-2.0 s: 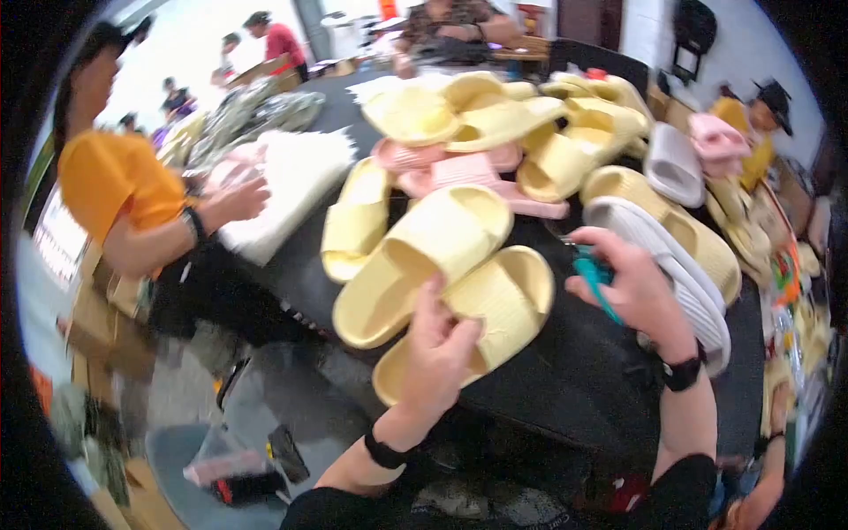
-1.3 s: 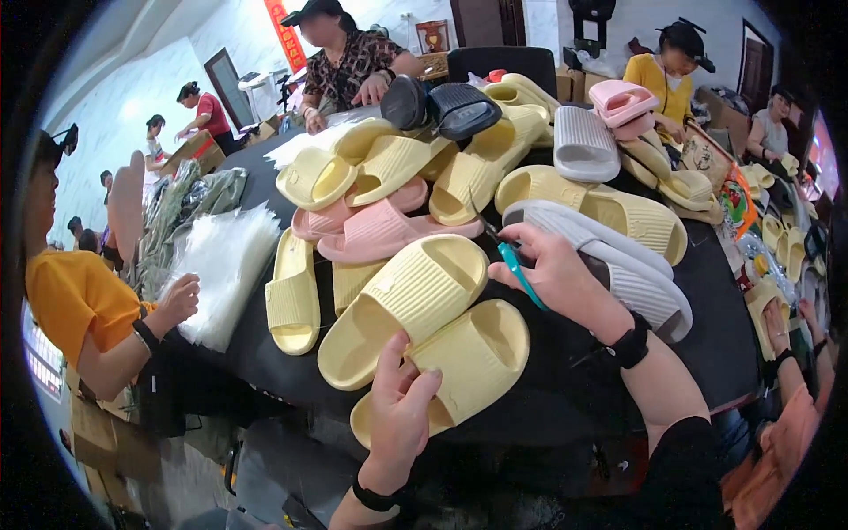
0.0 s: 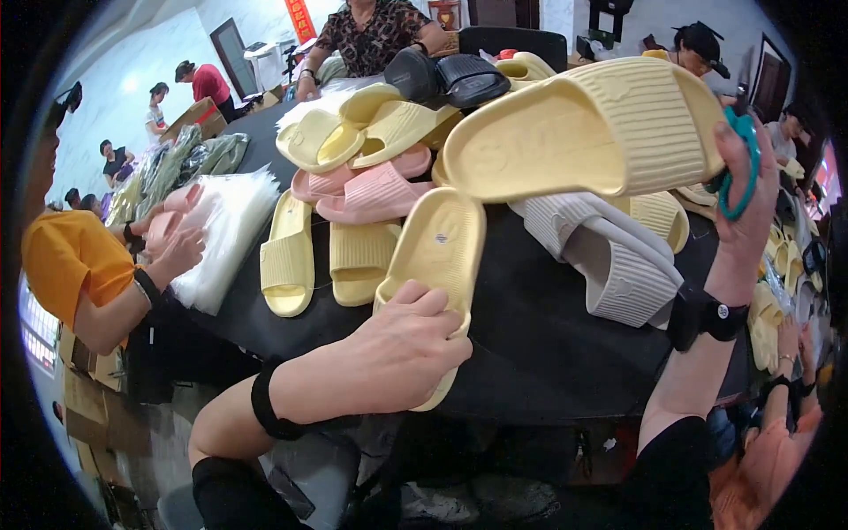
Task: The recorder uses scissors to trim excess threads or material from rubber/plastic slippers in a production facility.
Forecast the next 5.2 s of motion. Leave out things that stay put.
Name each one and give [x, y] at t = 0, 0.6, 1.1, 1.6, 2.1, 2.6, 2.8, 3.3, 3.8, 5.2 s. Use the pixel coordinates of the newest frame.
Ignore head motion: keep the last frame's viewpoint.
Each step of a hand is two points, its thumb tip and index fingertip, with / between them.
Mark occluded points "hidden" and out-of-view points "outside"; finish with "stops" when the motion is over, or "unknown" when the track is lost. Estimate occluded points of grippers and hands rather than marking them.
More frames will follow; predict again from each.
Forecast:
teal-handled scissors: [737, 152] [611, 166] [631, 169] [660, 237] [744, 308] [729, 367] [734, 374] [738, 363] [721, 187] [695, 153]
yellow ribbed slipper: [583, 132] [524, 236] [533, 235] [554, 258] [698, 235] [727, 287] [721, 296] stops
yellow ribbed slipper: [435, 272] [434, 334] [412, 325] [400, 282] [557, 171] [703, 216] [702, 226] stops
pink slipper: hidden hidden hidden hidden hidden [427, 102] [463, 112] [522, 217] stops
pink slipper: hidden hidden hidden hidden hidden [330, 100] [343, 96] [348, 117] stops
black ribbed slipper: [413, 74] [413, 74] [413, 74] [413, 74] [413, 74] [413, 74] [413, 74] [418, 73] [418, 78] [396, 72]
black ribbed slipper: [470, 79] [470, 79] [470, 79] [470, 79] [470, 79] [470, 79] [470, 79] [472, 78] [470, 81] [452, 84]
left hand: [439, 360]/[445, 355] [403, 373]/[393, 313] [359, 320]/[372, 304] [358, 249]/[371, 241] [442, 149]/[456, 160] [466, 117]/[458, 105] [497, 119]/[499, 107] [449, 105]/[439, 88] [453, 106]/[440, 105] [414, 102]/[413, 106]
right hand: [720, 129]/[719, 103] [599, 177]/[596, 153] [617, 185]/[605, 166] [650, 250]/[640, 217] [749, 292]/[743, 274] [738, 345]/[734, 345] [741, 352]/[742, 350] [756, 352]/[735, 316] [740, 152]/[680, 125] [713, 118]/[648, 98]

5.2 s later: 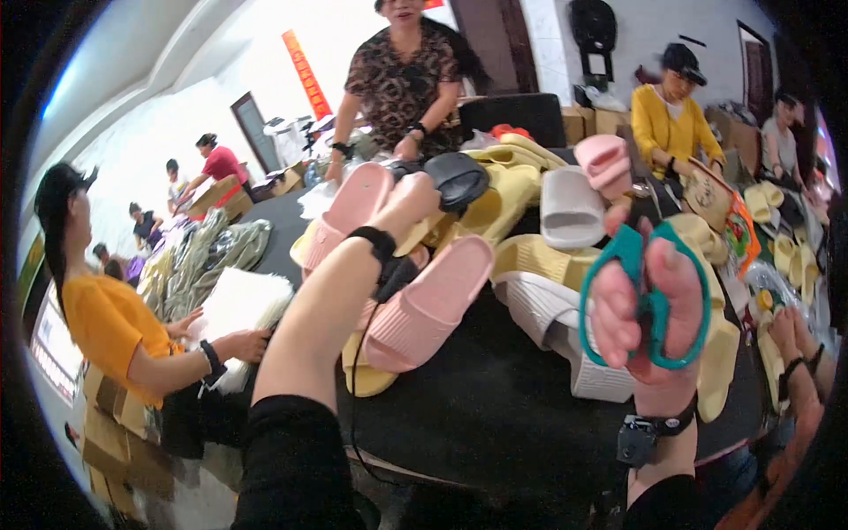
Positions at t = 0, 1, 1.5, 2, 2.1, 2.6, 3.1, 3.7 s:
teal-handled scissors: [644, 265] [492, 320] [492, 322] [502, 323] [515, 305] [605, 247] [629, 232] [628, 236]
pink slipper: [347, 215] [347, 215] [347, 215] [347, 215] [347, 215] [347, 215] [388, 277] [347, 240]
black ribbed slipper: [404, 172] [466, 251] [470, 236] [469, 247] stops
black ribbed slipper: [454, 180] [533, 227] [539, 243] [551, 258] stops
left hand: [423, 200]/[422, 204] [416, 230]/[429, 243] [407, 276]/[422, 289] [371, 341]/[384, 356] [378, 386]/[383, 401] [354, 435]/[349, 425] [368, 281]/[367, 238] [315, 238]/[318, 205]
right hand: [663, 222]/[597, 212] [471, 331]/[459, 323] [473, 333]/[457, 332] [479, 321]/[477, 310] [494, 304]/[489, 293] [588, 237]/[581, 233] [615, 228]/[599, 218] [613, 231]/[598, 219]

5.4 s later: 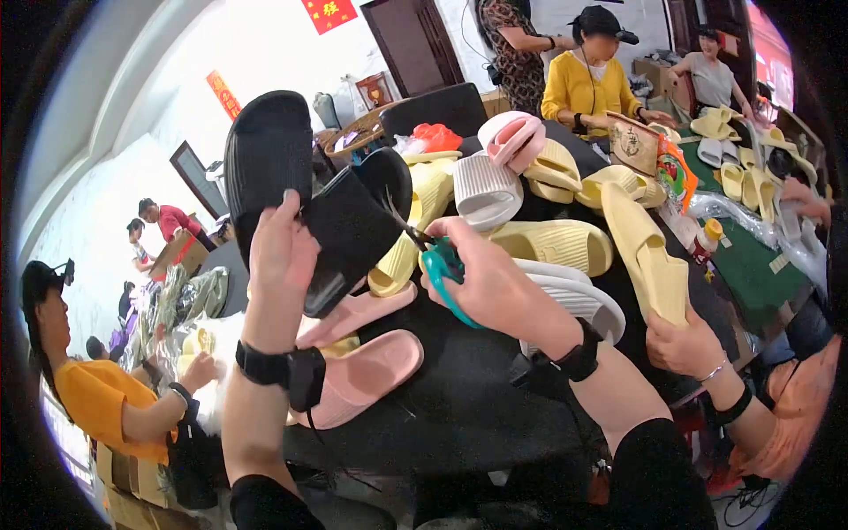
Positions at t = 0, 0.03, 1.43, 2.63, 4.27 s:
teal-handled scissors: [435, 258] [435, 260] [458, 219] [615, 158] [506, 210]
black ribbed slipper: [269, 172] [267, 172] [418, 307] [358, 306] [345, 391]
black ribbed slipper: [351, 232] [351, 233] [410, 199] [465, 169] [432, 297]
left hand: [289, 188]/[286, 210] [289, 193]/[285, 216] [354, 298]/[349, 260] [369, 395]/[389, 377] [329, 453]/[281, 400]
right hand: [428, 277]/[432, 233] [430, 276]/[433, 233] [445, 226]/[468, 189] [581, 137]/[594, 120] [484, 223]/[493, 199]

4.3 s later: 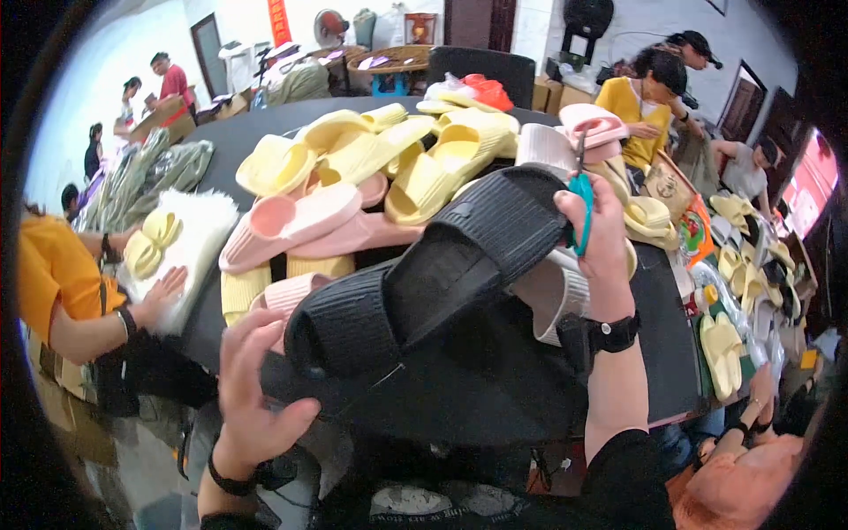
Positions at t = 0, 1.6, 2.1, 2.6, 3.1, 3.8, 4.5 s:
teal-handled scissors: [580, 192] [583, 195] [575, 188] [591, 194] [615, 187] [684, 189] [733, 212]
black ribbed slipper: [355, 325] [354, 330] [341, 331] [356, 335] [364, 328] [454, 226] [571, 144]
black ribbed slipper: [484, 245] [479, 255] [467, 247] [481, 246] [495, 226] [578, 152] [574, 88]
left hand: [323, 403]/[272, 320] [234, 522]/[251, 480] [215, 455]/[227, 411] [309, 372]/[312, 357] [299, 369]/[313, 356] [370, 281]/[386, 275] [562, 176]/[560, 202]
right hand: [559, 193]/[568, 175] [565, 194]/[571, 179] [558, 191]/[565, 174] [574, 190]/[577, 173] [595, 183]/[601, 163] [678, 170]/[674, 163] [734, 189]/[726, 173]

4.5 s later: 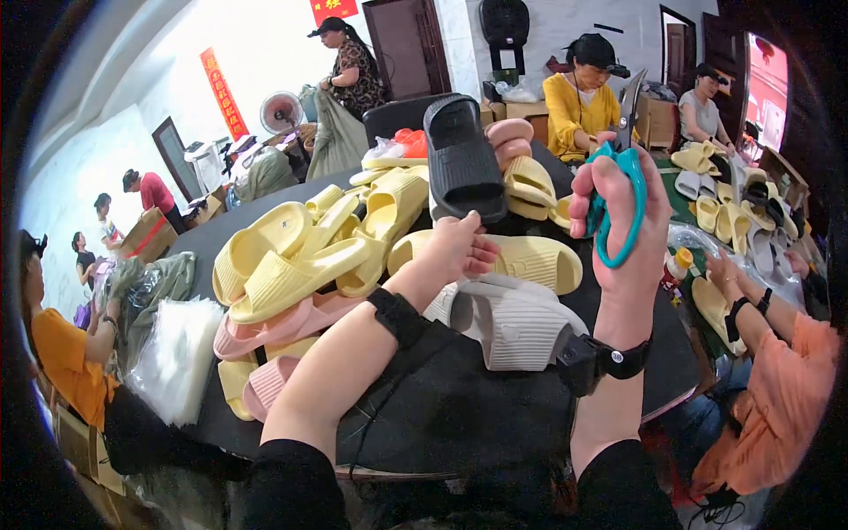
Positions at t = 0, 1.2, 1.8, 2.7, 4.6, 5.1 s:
teal-handled scissors: [619, 179] [378, 351] [401, 365] [412, 363] stops
black ribbed slipper: [468, 179] [448, 155] stops
right hand: [601, 156]/[601, 141] [362, 358]/[362, 353] [389, 372]/[388, 370] [399, 363]/[390, 364] [389, 368]/[390, 373] [395, 371]/[389, 369]

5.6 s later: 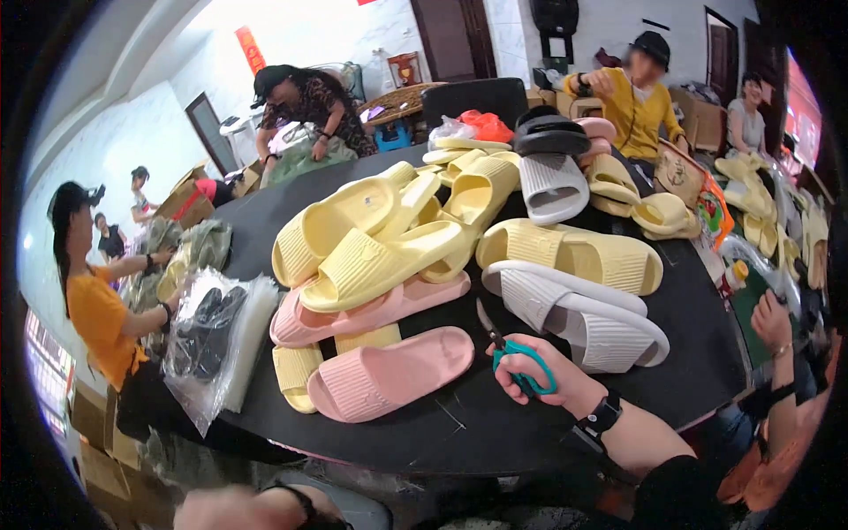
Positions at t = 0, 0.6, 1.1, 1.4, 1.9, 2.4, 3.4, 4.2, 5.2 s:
teal-handled scissors: [511, 355] [506, 368] [511, 357] [522, 346] [488, 390] [438, 410] [481, 364] [488, 351] [492, 340]
yellow slipper with size sticker: [331, 225] [336, 223] [372, 217] [395, 263] [388, 297] [383, 298] [390, 289] stops
yellow ribbed slipper: [378, 265] [378, 265] [393, 282] [430, 316] [436, 332] [438, 325] [430, 331] stops
left hand: outside [293, 279]/[286, 266] [347, 235]/[355, 223] [358, 276]/[374, 247] [341, 360]/[346, 320] [347, 368]/[351, 323] [233, 449]/[227, 389] [248, 452]/[231, 425] [325, 321]/[319, 306]
right hand: [503, 361]/[491, 356] [496, 374]/[486, 367] [504, 363]/[491, 356] [515, 348]/[499, 338] [488, 408]/[462, 387] [430, 425]/[415, 415] [474, 377]/[459, 365] [478, 364]/[468, 347] [484, 349]/[471, 329]

